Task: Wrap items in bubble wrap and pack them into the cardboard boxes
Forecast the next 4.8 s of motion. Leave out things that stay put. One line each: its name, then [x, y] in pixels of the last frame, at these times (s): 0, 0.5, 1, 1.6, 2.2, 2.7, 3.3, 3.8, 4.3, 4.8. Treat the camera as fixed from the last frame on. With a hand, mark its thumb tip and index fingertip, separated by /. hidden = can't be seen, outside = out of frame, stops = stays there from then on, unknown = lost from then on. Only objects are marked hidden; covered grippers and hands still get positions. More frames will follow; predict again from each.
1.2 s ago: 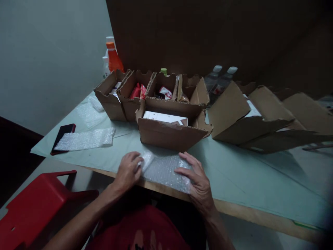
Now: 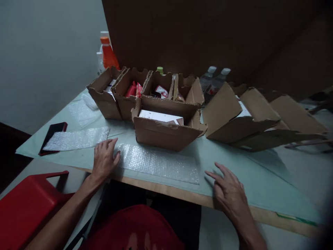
bubble wrap strip: [158, 165] [152, 162] [156, 161] [156, 161] [155, 167] [133, 163] [136, 155] [136, 155] [134, 157] [134, 155]
cardboard box with white carton: [166, 126] [166, 126] [167, 125] [190, 128] [186, 130] [186, 130] [204, 132] stops
left hand: [119, 151]/[120, 139] [127, 169]/[132, 157] [141, 139]/[138, 124] [143, 145]/[143, 131] [118, 146]/[120, 144] [136, 133]/[137, 122] [167, 152]/[165, 129] [122, 160]/[129, 152] [113, 180]/[122, 174] [122, 174]/[124, 175]
right hand: [212, 178]/[200, 170] [177, 172]/[173, 164] [182, 147]/[184, 139] [204, 152]/[204, 146] [188, 179]/[186, 170] [170, 190]/[164, 182] [212, 150]/[213, 148] [198, 191]/[193, 183] unknown

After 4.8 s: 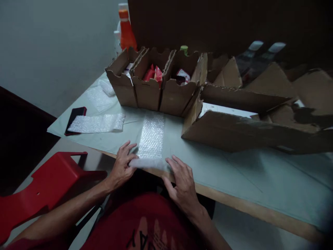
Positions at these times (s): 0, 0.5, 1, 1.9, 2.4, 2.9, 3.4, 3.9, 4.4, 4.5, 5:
bubble wrap strip: [151, 144] [151, 138] [151, 138] [154, 146] [156, 140] [161, 155] [181, 168] outside [291, 122] [280, 124] [282, 127]
cardboard box with white carton: [242, 125] [242, 125] [242, 125] [242, 125] [242, 125] [242, 125] [242, 125] [241, 124] [235, 125] stops
left hand: [137, 161]/[139, 162] [141, 157]/[140, 146] [142, 151]/[144, 147] [146, 157]/[149, 149] [145, 142]/[144, 135] [157, 156]/[153, 142] [179, 175]/[179, 175] [191, 130]/[187, 130] [188, 135]/[187, 134] [187, 135]/[187, 134] [184, 132]/[182, 129]
right hand: [167, 175]/[166, 161] [157, 163]/[151, 158] [158, 158]/[155, 153] [160, 159]/[156, 155] [162, 150]/[158, 144] [164, 160]/[164, 151] [185, 169]/[188, 156] outside [303, 125]/[294, 122] [293, 126]/[281, 127] outside

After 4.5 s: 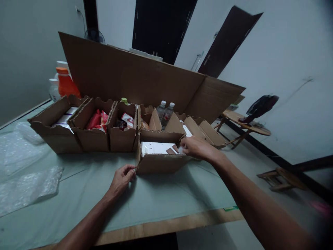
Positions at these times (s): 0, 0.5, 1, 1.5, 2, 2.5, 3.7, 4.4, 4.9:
bubble wrap strip: [181, 149] [182, 151] [184, 159] [180, 164] [181, 191] hidden hidden hidden hidden
cardboard box with white carton: [163, 154] [164, 155] [165, 158] [155, 162] [160, 184] [179, 173] [172, 129] stops
cardboard box with cracker bag: [149, 118] [149, 118] [149, 118] [149, 118] [149, 118] [149, 118] [149, 118] [149, 126] [167, 174]
left hand: [135, 171]/[136, 169] [133, 168]/[131, 164] [146, 176]/[138, 161] [129, 185]/[119, 169] [123, 206]/[112, 184] unknown
right hand: [186, 149]/[183, 150] [203, 152]/[201, 152] [182, 174]/[181, 174] [173, 181]/[172, 175] [188, 184]/[180, 174] [192, 196]/[188, 186] [165, 164]/[162, 160] [150, 139]/[149, 131] [183, 205]/[171, 198]

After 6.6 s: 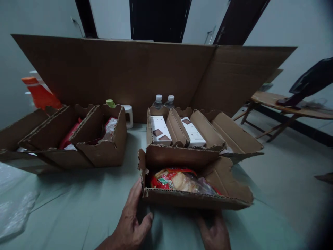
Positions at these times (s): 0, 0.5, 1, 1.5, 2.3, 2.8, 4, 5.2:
bubble wrap strip: [15, 215] [15, 215] [15, 215] [12, 207] [121, 226] [117, 210] [107, 220] [125, 205]
cardboard box with cracker bag: [187, 181] [178, 169] [185, 179] stops
left hand: [147, 209]/[142, 180] [143, 227]/[143, 186] [42, 245]/[57, 227] outside [104, 192]/[111, 175] [56, 224]/[63, 200] [53, 236]/[56, 235] [109, 226]/[114, 202]

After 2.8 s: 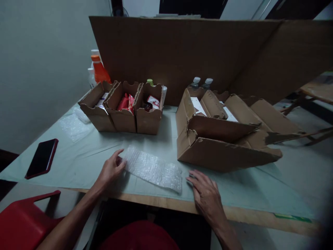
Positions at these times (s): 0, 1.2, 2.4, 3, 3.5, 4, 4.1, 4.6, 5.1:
bubble wrap strip: [152, 169] [148, 172] [163, 164] [162, 171] [163, 173] [157, 180] [162, 183] [218, 206] [206, 132]
left hand: [126, 161]/[124, 151] [121, 169]/[122, 169] [155, 172]/[157, 159] [152, 178]/[157, 169] [153, 176]/[155, 164] [158, 184]/[160, 179] [162, 185]/[165, 181] [184, 174]/[188, 153] [192, 156]/[204, 154]
right hand: [197, 184]/[187, 179] [172, 176]/[169, 174] [173, 189]/[168, 179] [171, 182]/[167, 177] [169, 184]/[165, 175] [167, 183]/[162, 182] [171, 189]/[167, 180] [229, 203]/[227, 205] [216, 134]/[208, 134]

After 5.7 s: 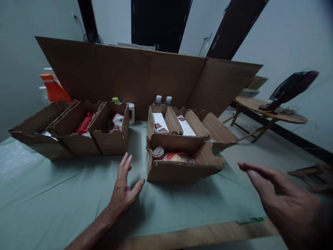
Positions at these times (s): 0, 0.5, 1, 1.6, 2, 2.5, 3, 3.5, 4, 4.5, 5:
bubble wrap strip: [158, 152] [139, 165] [129, 170] [114, 183] [112, 177] [114, 173] [130, 142] hidden hidden hidden hidden
cardboard box with cracker bag: [182, 160] [164, 176] [158, 185] [140, 192] [125, 171] [124, 164] [137, 136] [136, 125] stops
cardboard box with dark red and white packets: [112, 128] [112, 128] [112, 128] [112, 128] [112, 128] [112, 128] [112, 128] [112, 128] [112, 126] [103, 164] [138, 175]
left hand: [141, 177]/[133, 157] [139, 198]/[131, 173] [128, 203]/[119, 172] [109, 236]/[98, 198] [117, 225]/[115, 195] [129, 246]/[128, 207] [146, 185]/[147, 162] [121, 195]/[127, 180] [93, 193]/[99, 188] [71, 193]/[68, 182] [97, 197]/[93, 174]
right hand: [243, 168]/[238, 160] [180, 200]/[181, 192] [174, 202]/[179, 192] [165, 203]/[170, 185] [150, 161]/[154, 148] [147, 154]/[147, 144] [153, 157]/[150, 153] [146, 161]/[143, 160] [113, 137]/[113, 125] [111, 191]/[109, 195] [154, 220]/[161, 192]

